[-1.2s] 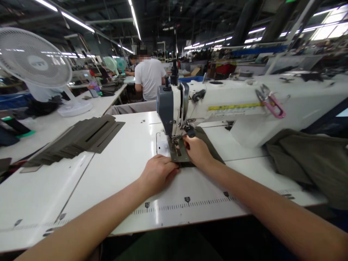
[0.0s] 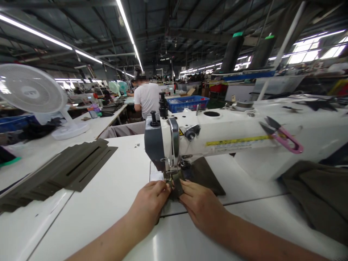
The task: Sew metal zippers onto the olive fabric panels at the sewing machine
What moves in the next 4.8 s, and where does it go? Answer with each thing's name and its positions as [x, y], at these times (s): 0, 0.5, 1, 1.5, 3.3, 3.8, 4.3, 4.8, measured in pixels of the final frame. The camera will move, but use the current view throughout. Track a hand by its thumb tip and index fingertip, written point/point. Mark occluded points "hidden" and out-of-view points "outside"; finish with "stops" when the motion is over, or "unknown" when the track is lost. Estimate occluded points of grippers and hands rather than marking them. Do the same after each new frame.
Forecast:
olive fabric panel with metal zipper: [196, 178] [196, 174] [196, 172] [198, 171] [198, 199] [199, 197] [210, 213] [207, 202]
left hand: [169, 194]/[174, 194] [167, 194]/[172, 192] [166, 187]/[169, 188] [164, 185]/[167, 187] [233, 259]/[242, 242] [246, 246]/[251, 221] [166, 193]/[171, 189] [164, 186]/[167, 186]
right hand: [181, 197]/[173, 199] [182, 192]/[173, 186] [179, 183]/[174, 185] [179, 182]/[175, 187] unknown

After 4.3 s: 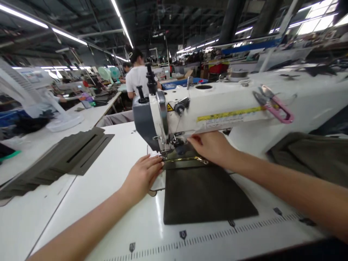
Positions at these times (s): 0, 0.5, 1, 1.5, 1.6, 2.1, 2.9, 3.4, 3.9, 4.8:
olive fabric panel with metal zipper: [201, 185] [199, 177] [202, 178] [201, 176] [201, 176] [199, 174] [199, 174] [171, 208] [169, 222] [181, 194]
left hand: [161, 172]/[166, 168] [159, 166]/[163, 166] [163, 172]/[166, 170] [164, 167]/[165, 168] [164, 167]/[165, 168] [163, 166]/[164, 167] [162, 165]/[164, 167] [160, 199]/[171, 194] [165, 186]/[173, 186] [163, 165]/[165, 169]
right hand: [188, 149]/[192, 152] [168, 177]/[170, 166] [171, 176]/[168, 163] [173, 173]/[167, 162] [173, 173]/[167, 162] [172, 172]/[166, 162] [173, 166]/[167, 163] [196, 204]/[199, 217] [190, 216]/[188, 207] [252, 170]/[229, 166]

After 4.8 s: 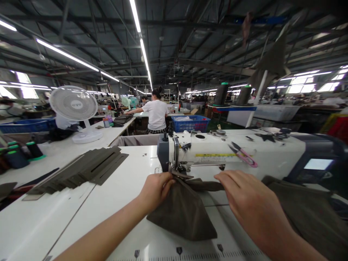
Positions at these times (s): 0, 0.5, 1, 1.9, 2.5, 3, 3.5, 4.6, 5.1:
olive fabric panel with metal zipper: [184, 203] [195, 188] [195, 215] [197, 217] [193, 219] [192, 219] [194, 217] [190, 203] [194, 205]
left hand: [173, 181]/[173, 186] [170, 180]/[170, 184] [169, 216]/[176, 218] [171, 202]/[175, 200] [169, 195]/[175, 193] [171, 194]/[176, 192] [172, 192]/[175, 190] [170, 207]/[176, 201] [169, 209]/[176, 202]

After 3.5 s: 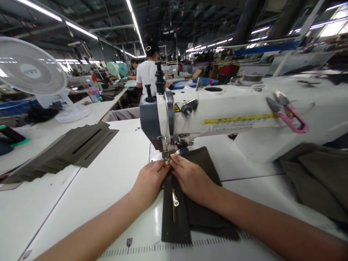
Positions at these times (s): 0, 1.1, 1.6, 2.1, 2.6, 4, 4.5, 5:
olive fabric panel with metal zipper: [195, 197] [191, 183] [196, 188] [193, 180] [192, 167] [190, 165] [189, 164] [193, 158]
left hand: [167, 172]/[171, 168] [164, 190]/[172, 182] [163, 192]/[172, 183] [165, 187]/[171, 184] [164, 176]/[173, 171] [160, 178]/[170, 171] [160, 183]/[171, 174] [161, 174]/[170, 170]
right hand: [174, 170]/[168, 160] [185, 181]/[183, 185] [180, 221]/[170, 209] [182, 216]/[169, 208] [178, 190]/[167, 185] [172, 153]/[176, 157] [172, 199]/[167, 176] [174, 179]/[166, 166]

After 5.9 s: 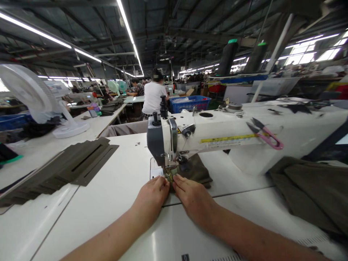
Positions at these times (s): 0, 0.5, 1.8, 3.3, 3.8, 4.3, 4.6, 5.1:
olive fabric panel with metal zipper: [190, 171] [189, 167] [189, 168] [184, 193] [198, 190] [207, 198] [202, 195] [200, 196]
left hand: [168, 187]/[171, 189] [165, 186]/[170, 185] [166, 182]/[168, 184] [157, 195]/[157, 209] [224, 236]/[227, 213] [171, 195]/[174, 191] [167, 185]/[169, 183] [166, 186]/[171, 185]
right hand: [180, 190]/[171, 183] [176, 183]/[171, 178] [175, 178]/[171, 180] unknown

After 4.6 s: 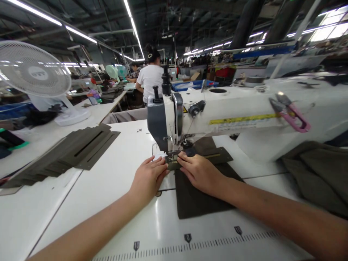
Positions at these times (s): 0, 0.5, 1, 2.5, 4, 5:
olive fabric panel with metal zipper: [204, 180] [203, 181] [204, 183] [202, 178] outside hidden
left hand: [168, 170]/[171, 168] [168, 170]/[172, 170] [167, 171]/[173, 169] [167, 167]/[171, 170] [79, 234]/[78, 216] [135, 203]/[146, 189]
right hand: [182, 169]/[176, 164] [180, 168]/[175, 165] [181, 167]/[173, 166] [181, 164]/[172, 165] outside/[156, 243] [345, 211]/[340, 184]

